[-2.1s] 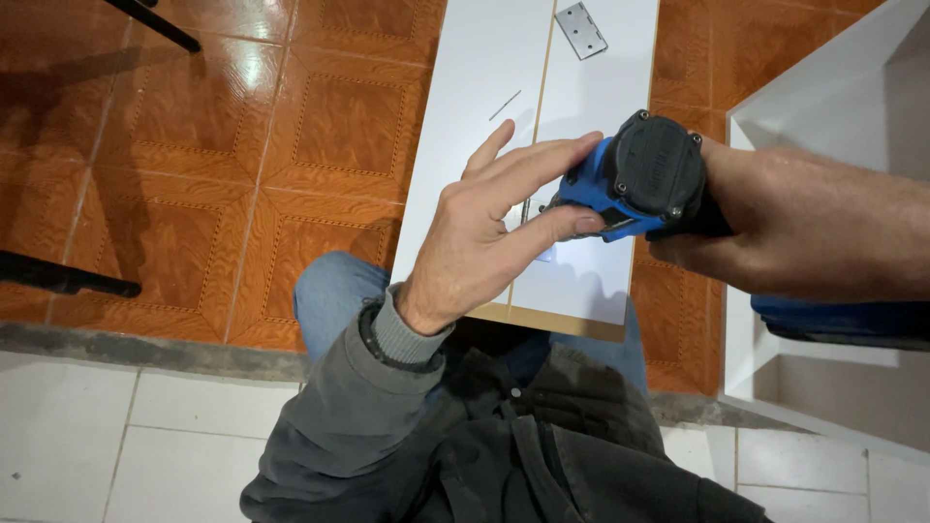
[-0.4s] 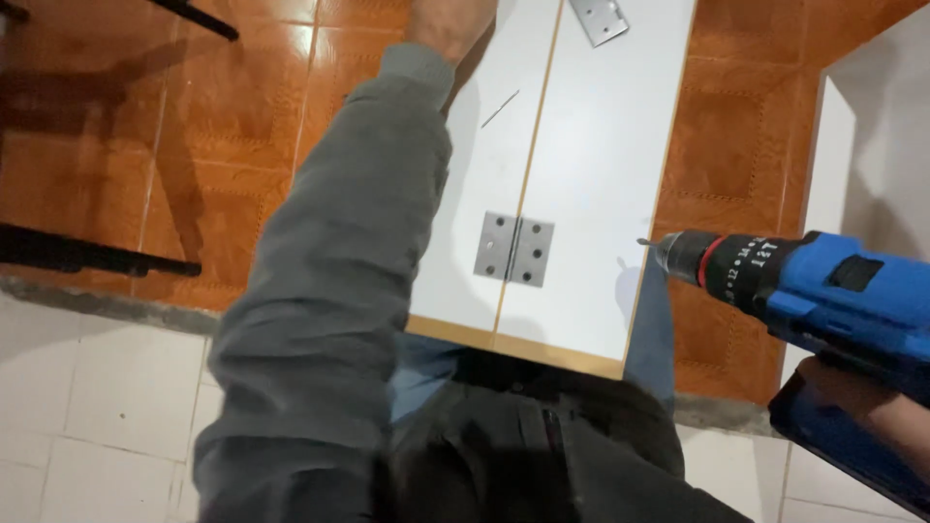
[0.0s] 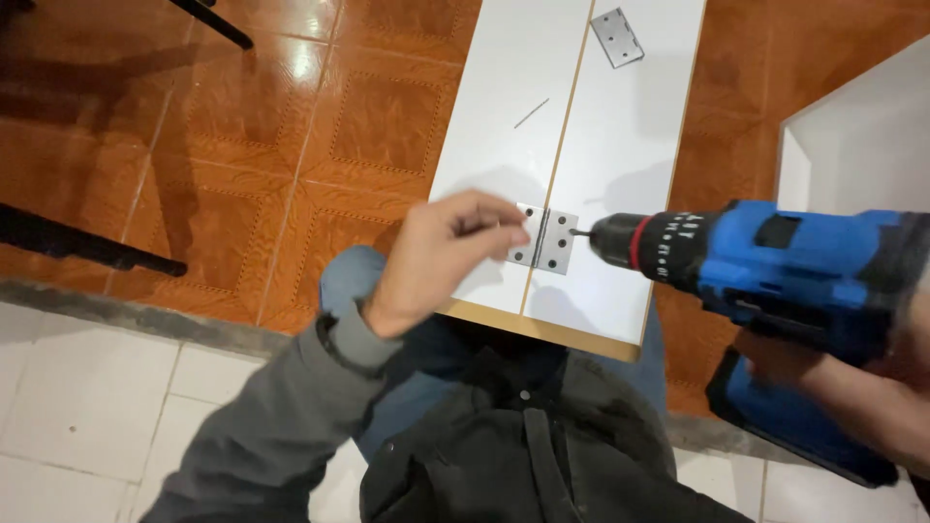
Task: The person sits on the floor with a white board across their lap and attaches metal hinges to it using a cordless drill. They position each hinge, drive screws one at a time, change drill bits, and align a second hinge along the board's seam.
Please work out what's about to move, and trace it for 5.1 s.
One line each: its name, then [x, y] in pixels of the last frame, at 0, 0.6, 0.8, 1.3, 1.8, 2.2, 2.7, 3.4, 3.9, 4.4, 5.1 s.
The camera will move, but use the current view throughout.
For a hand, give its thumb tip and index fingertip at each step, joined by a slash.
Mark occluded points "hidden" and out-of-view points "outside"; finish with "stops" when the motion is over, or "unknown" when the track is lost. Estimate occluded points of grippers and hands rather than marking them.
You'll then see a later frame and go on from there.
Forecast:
blue cordless drill: [792, 276] [728, 280] [734, 279] [669, 223] [613, 191] [597, 194] [590, 199] [586, 195] [627, 188] [689, 274] [747, 355]
screwdriver bit: [580, 232] [533, 264] [533, 273] [517, 246] hidden hidden hidden hidden hidden hidden [684, 249]
small black screw: hidden [519, 268] [518, 276] [509, 243] hidden hidden hidden hidden hidden [515, 246] [515, 246]
left hand: [514, 237]/[520, 220] [503, 281]/[516, 266] [505, 292]/[516, 274] [524, 258]/[525, 232] [490, 245]/[521, 206] [491, 251]/[519, 207] [556, 260]/[556, 155] [553, 257]/[547, 158] [493, 210]/[479, 134] [480, 274]/[485, 250] [561, 220]/[560, 202]
right hand: [853, 348]/[844, 303] [716, 361]/[720, 315] [727, 352]/[728, 313] [665, 310]/[678, 253] [628, 275]/[640, 226] [621, 280]/[632, 216] [620, 281]/[624, 209] [620, 272]/[632, 207] [655, 273]/[657, 217] unknown

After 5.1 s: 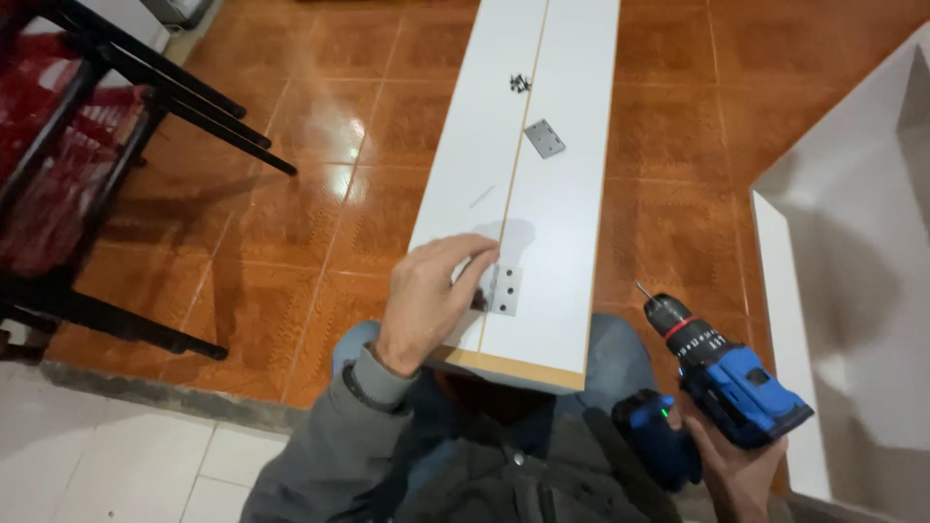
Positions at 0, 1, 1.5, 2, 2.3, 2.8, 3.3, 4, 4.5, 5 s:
blue cordless drill: [719, 385] [633, 430] [608, 435] [619, 411] [626, 416] [624, 409] [635, 404] [635, 401] [630, 405] [613, 388]
thin drill bit: [482, 195] [482, 195] [482, 195] [482, 195] [482, 195] [482, 195] [482, 195] [482, 195] [513, 249] [562, 336]
screwdriver bit: [644, 291] [577, 379] [585, 369] hidden hidden hidden hidden hidden hidden [472, 230]
left hand: [489, 255]/[489, 243] [664, 434]/[667, 367] [651, 398]/[628, 377] [580, 358]/[609, 366] [600, 368]/[612, 372] [572, 342]/[592, 344] [511, 246]/[508, 236] [491, 217]/[489, 201] [490, 198]/[485, 198] [550, 307]/[571, 306]
right hand: [689, 417]/[714, 394] [661, 432]/[590, 434] [639, 429]/[587, 455] [643, 426]/[601, 455] [644, 428]/[600, 457] [647, 426]/[610, 470] [659, 428]/[595, 433] [654, 426]/[595, 431] [661, 423]/[598, 440] [643, 410]/[583, 432]

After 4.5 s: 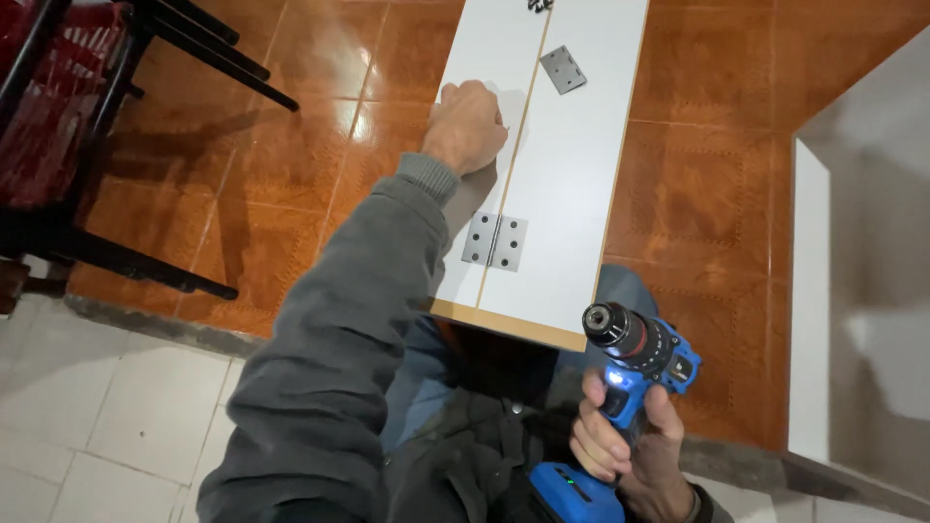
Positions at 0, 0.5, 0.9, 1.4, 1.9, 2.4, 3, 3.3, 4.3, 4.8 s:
blue cordless drill: [636, 363] [623, 345] [619, 356] [629, 353] [633, 353] [631, 356] [617, 365] [618, 374] [728, 383] [792, 396]
thin drill bit: [522, 196] [566, 291] [573, 292] [586, 303] [589, 303] [588, 302] [569, 309] [571, 313] [681, 304] [679, 297]
left hand: [499, 131]/[493, 131] [555, 257]/[580, 257] [555, 278]/[573, 280] [571, 293]/[589, 293] [573, 296]/[588, 296] [571, 294]/[586, 293] [649, 376]/[640, 319] [655, 374]/[635, 349] [625, 327]/[628, 253] [550, 86]/[582, 54]
right hand: [668, 384]/[599, 397] [650, 370]/[583, 389] [621, 389]/[573, 371] [623, 397]/[595, 406] [626, 397]/[595, 405] [626, 398]/[595, 406] [619, 410]/[592, 418] [621, 417]/[597, 424] [720, 418]/[662, 387] [729, 419]/[693, 363]

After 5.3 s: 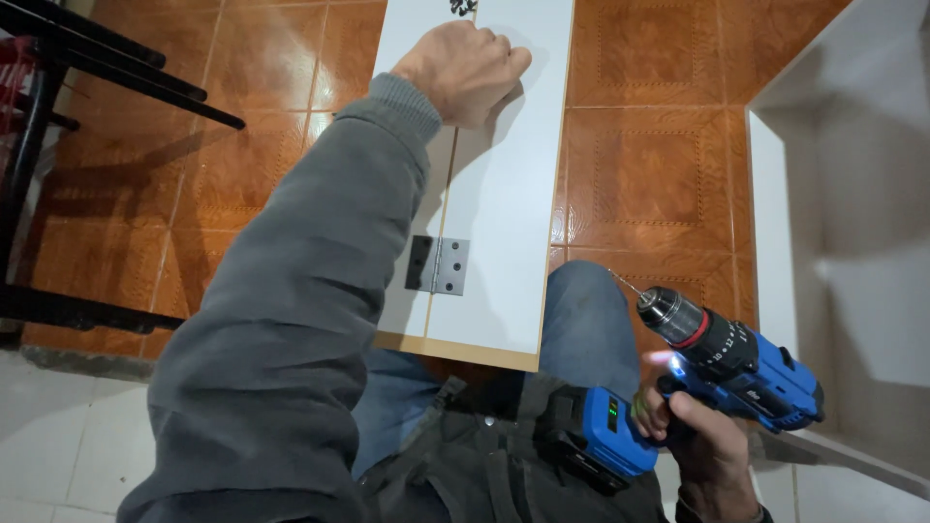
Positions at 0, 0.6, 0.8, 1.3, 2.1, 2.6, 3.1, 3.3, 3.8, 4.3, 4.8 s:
blue cordless drill: [731, 375] [740, 373] [809, 298] [556, 93] [549, 55] [575, 113] [549, 126] stops
metal hinge: hidden [498, 63] [464, 107] [420, 163] [380, 155] [376, 113] [296, 158] [199, 184] [58, 48] outside outside
thin drill bit: [626, 283] [625, 270] [709, 117] hidden hidden outside outside stops
left hand: [497, 104]/[493, 64] [490, 85]/[492, 20] [461, 108]/[467, 65] [406, 162]/[419, 124] [376, 165]/[392, 113] [373, 134]/[390, 100] [304, 204]/[340, 152] [189, 222]/[247, 159] outside outside outside
right hand: [680, 397]/[648, 361] [687, 388]/[664, 345] [730, 334]/[717, 298] [499, 109]/[513, 115] [486, 96]/[510, 75] [513, 132]/[520, 118] [439, 262]/[502, 221] [212, 280]/[255, 223] [46, 144]/[113, 120] outside outside

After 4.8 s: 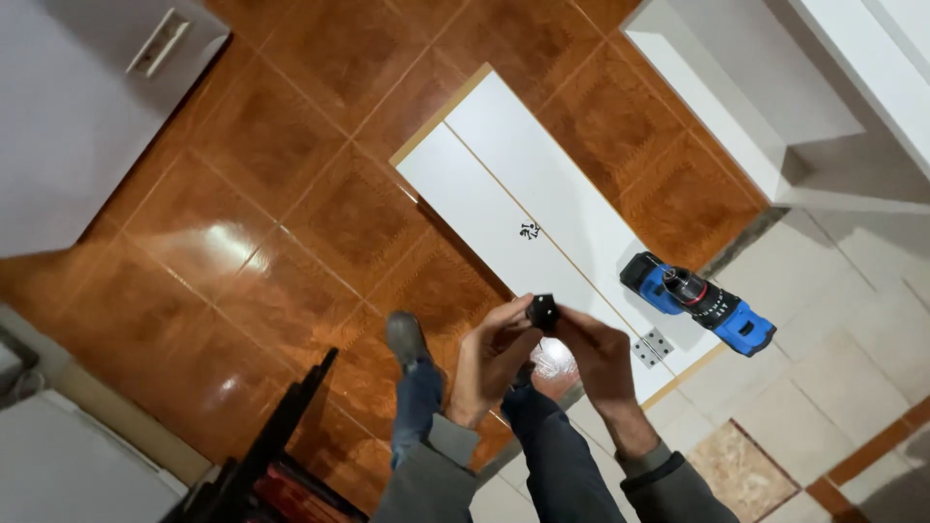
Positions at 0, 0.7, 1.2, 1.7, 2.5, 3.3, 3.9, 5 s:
metal hinge: [542, 311] [491, 189] [493, 168] [493, 168] [493, 172] [493, 169] [492, 173] [485, 179]
left hand: [533, 337]/[529, 300] [475, 191]/[477, 167] [467, 183]/[467, 170] [470, 192]/[472, 163] [475, 202]/[475, 181] [480, 215]/[484, 185] [480, 214]/[482, 188] [426, 322]/[431, 301]
right hand: [559, 329]/[551, 308] [511, 185]/[507, 176] [515, 183]/[514, 166] [533, 287]/[529, 272] [499, 259]/[503, 238] [494, 228]/[494, 185] [491, 263]/[493, 227] [519, 290]/[522, 288]

